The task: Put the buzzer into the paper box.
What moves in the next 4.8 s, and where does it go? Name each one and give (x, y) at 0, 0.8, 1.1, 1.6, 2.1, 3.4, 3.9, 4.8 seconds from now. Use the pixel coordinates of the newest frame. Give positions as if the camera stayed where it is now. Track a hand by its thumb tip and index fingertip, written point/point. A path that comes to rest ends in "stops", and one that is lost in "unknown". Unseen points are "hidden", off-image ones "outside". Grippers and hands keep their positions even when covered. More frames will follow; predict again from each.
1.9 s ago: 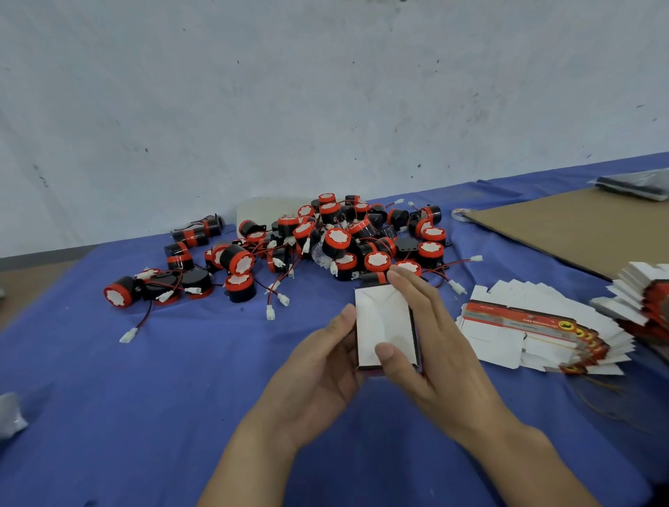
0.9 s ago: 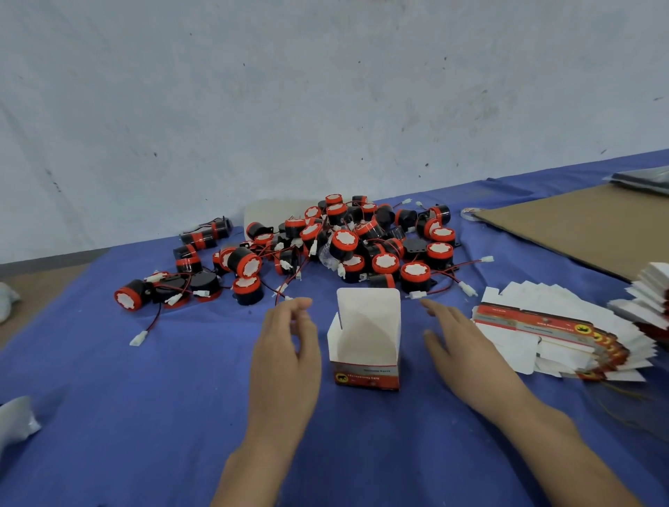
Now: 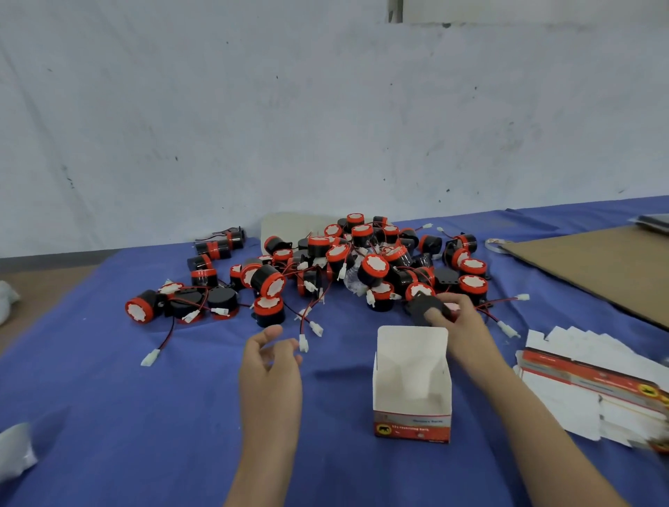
red and white paper box: (412, 392) (412, 392) (412, 392) (412, 392) (412, 392) (434, 388) (444, 394) (438, 395)
red and black wired buzzer: (430, 308) (539, 392) (555, 440) outside (470, 336) (432, 397) (442, 404) (438, 401)
left hand: (286, 339)/(285, 323) (465, 321)/(457, 303) (519, 307)/(512, 293) (601, 373)/(603, 338) (434, 311)/(446, 316) (392, 399)/(405, 401) (423, 353)/(426, 346) (402, 387)/(407, 372)
right hand: (428, 310)/(435, 297) (507, 325)/(476, 336) (519, 329)/(471, 335) outside/(623, 301) (514, 336)/(492, 294) (430, 384)/(443, 364) (438, 389)/(445, 376) (456, 378)/(441, 371)

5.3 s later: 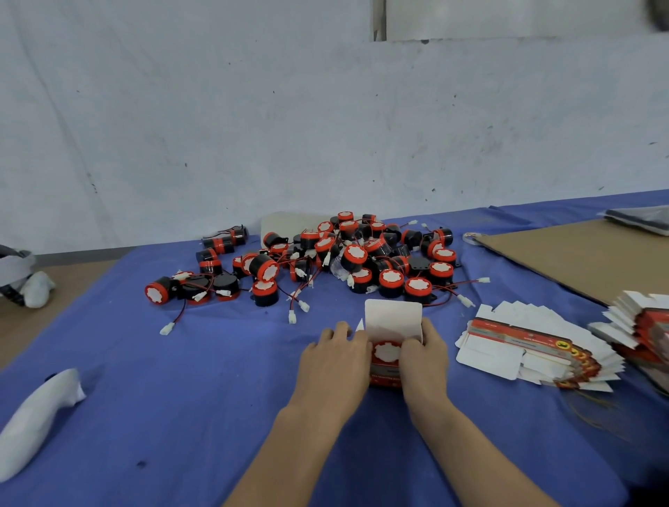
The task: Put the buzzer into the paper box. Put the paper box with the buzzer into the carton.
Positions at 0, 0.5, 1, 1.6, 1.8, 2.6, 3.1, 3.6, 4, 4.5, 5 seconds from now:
red and white paper box: (390, 349) (389, 349) (371, 357) (380, 363) (381, 370) (378, 378) (381, 375) (380, 376) (382, 379) (397, 379) (399, 379)
red and black wired buzzer: (387, 352) (387, 353) (371, 356) hidden hidden hidden hidden hidden hidden hidden hidden
left hand: (361, 342)/(361, 338) (371, 341)/(356, 351) (340, 322)/(349, 318) (364, 341)/(369, 333) (341, 350)/(370, 346) (372, 355)/(373, 355) (375, 374)/(373, 364) (374, 374)/(383, 352) (384, 374)/(398, 353) (389, 364)/(392, 364) (388, 366)/(394, 364)
right hand: (408, 352)/(394, 324) (409, 353)/(393, 325) (383, 320)/(367, 326) (397, 337)/(390, 334) (421, 350)/(387, 345) (390, 357)/(374, 349) (399, 376)/(376, 347) (405, 364)/(405, 369) (405, 369)/(405, 373) (407, 372)/(399, 371) (403, 377)/(397, 367)

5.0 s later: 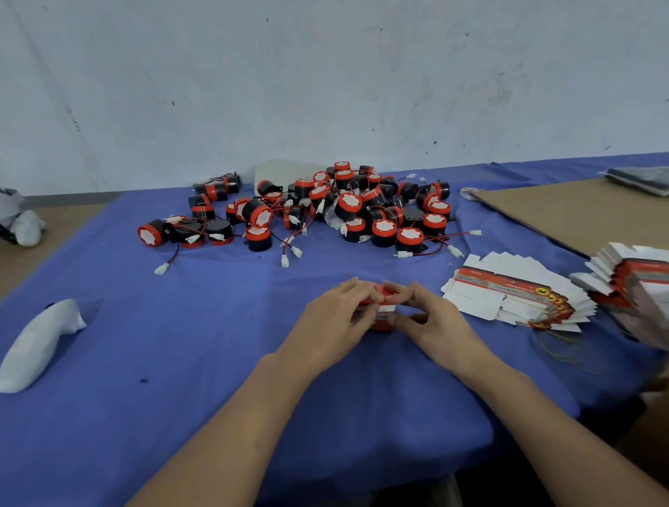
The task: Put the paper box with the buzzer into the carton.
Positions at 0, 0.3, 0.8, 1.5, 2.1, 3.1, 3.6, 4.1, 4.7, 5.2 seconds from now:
red and white paper box: (383, 310) (382, 310) (384, 302) (386, 307) (385, 307) (371, 305) (369, 305) (369, 306) (376, 310) (374, 310)
left hand: (374, 304)/(380, 302) (379, 303)/(380, 299) (401, 300)/(394, 284) (387, 305)/(397, 300) (379, 307)/(397, 297) (349, 291)/(340, 300) (343, 287)/(330, 295) (341, 284)/(345, 297) (382, 307)/(389, 301) (384, 307)/(387, 305)
right hand: (388, 315)/(383, 304) (388, 317)/(384, 305) (374, 329)/(386, 276) (376, 329)/(384, 296) (371, 326)/(391, 276) (382, 317)/(377, 283) (392, 290)/(375, 281) (387, 295)/(374, 283) (376, 319)/(367, 293) (375, 320)/(366, 291)

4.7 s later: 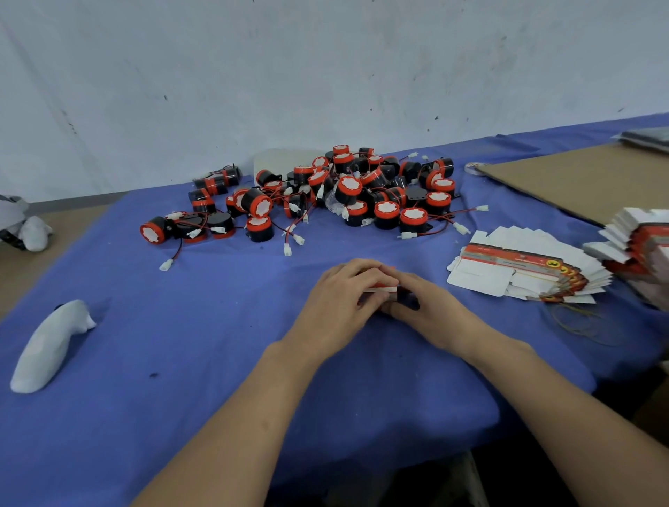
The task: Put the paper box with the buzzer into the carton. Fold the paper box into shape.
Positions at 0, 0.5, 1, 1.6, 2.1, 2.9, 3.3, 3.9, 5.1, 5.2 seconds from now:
red and white paper box: (380, 293) (378, 292) (377, 290) (399, 252) (473, 211) hidden hidden hidden hidden hidden
red and white paper box: (509, 266) (509, 266) (509, 266) (509, 266) (509, 266) (526, 258) (488, 265) (470, 271) (470, 217) (453, 212)
left hand: (386, 288)/(393, 283) (388, 289)/(391, 287) (379, 294)/(394, 287) (410, 231)/(400, 229) (441, 172)/(446, 196) (382, 269)/(371, 256) (375, 273)/(371, 262) (439, 282)/(431, 264) (455, 230)/(458, 224) (447, 229)/(445, 224)
right hand: (381, 302)/(370, 276) (380, 302)/(370, 274) (381, 303)/(374, 264) (425, 222)/(411, 229) (571, 224)/(525, 214) (466, 256)/(480, 228) (449, 277)/(455, 265) (474, 278)/(482, 264) (545, 232)/(561, 213) (511, 228)/(517, 213)

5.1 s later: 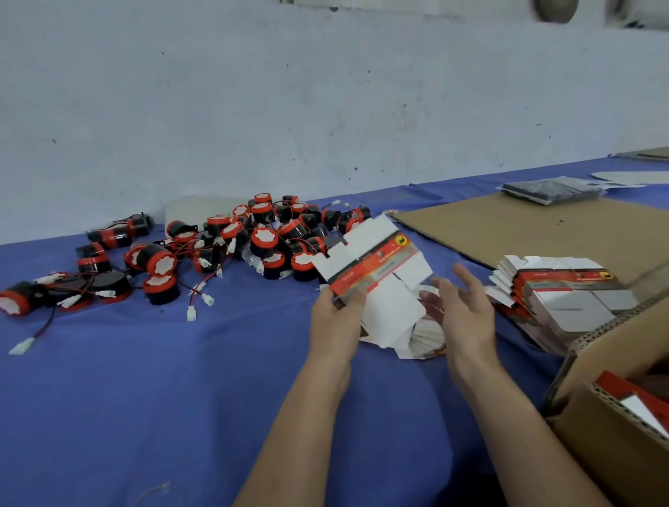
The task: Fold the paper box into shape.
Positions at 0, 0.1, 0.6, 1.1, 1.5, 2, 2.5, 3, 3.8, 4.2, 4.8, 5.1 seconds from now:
red and white paper box: (373, 272) (357, 268) (308, 313) (264, 304) (252, 290) (276, 294) (247, 307) (308, 291) (223, 293) (234, 309) (255, 315) (255, 322)
left hand: (360, 286)/(363, 279) (352, 286)/(351, 279) (320, 353)/(287, 283) (269, 292)/(288, 283) (266, 276)/(276, 267) (282, 306)/(293, 293) (255, 295)/(235, 277) (244, 298)/(241, 269) (215, 286)/(220, 254) (213, 277)/(242, 253) (233, 273)/(257, 265) (246, 289)/(266, 276)
right hand: (441, 283)/(452, 264) (411, 281)/(415, 265) (351, 275)/(346, 261) (300, 273)/(298, 258) (290, 268)/(285, 251) (286, 275)/(269, 280) (253, 296)/(255, 271) (333, 274)/(312, 282) (300, 247)/(282, 234) (245, 289)/(239, 270) (266, 309)/(254, 286) (262, 315)/(254, 284)

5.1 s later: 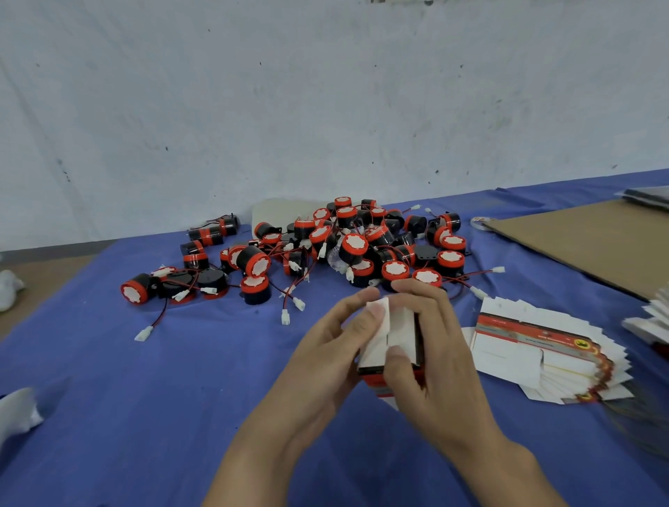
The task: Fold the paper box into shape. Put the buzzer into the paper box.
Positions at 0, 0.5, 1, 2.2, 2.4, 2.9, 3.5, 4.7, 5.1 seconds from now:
red and white paper box: (389, 345) (389, 348) (366, 337) (390, 354) stops
red and black wired buzzer: (253, 261) (253, 261) (253, 261) (256, 260) (252, 207) (404, 275) (452, 270) (427, 306) (445, 307)
left hand: (381, 308)/(391, 292) (389, 318)/(399, 300) (359, 308)/(375, 313) (269, 258)/(241, 256) (262, 199)/(228, 193) (391, 254)/(412, 244) (413, 300)/(420, 300) (394, 270)/(408, 271) (426, 297)/(427, 300)
right hand: (394, 338)/(383, 301) (394, 335)/(382, 292) (392, 340)/(383, 286) (426, 302)/(423, 271) (440, 292)/(441, 263) (432, 253)/(395, 251) (483, 258)/(441, 257) (442, 267)/(395, 300) (449, 273)/(414, 305)

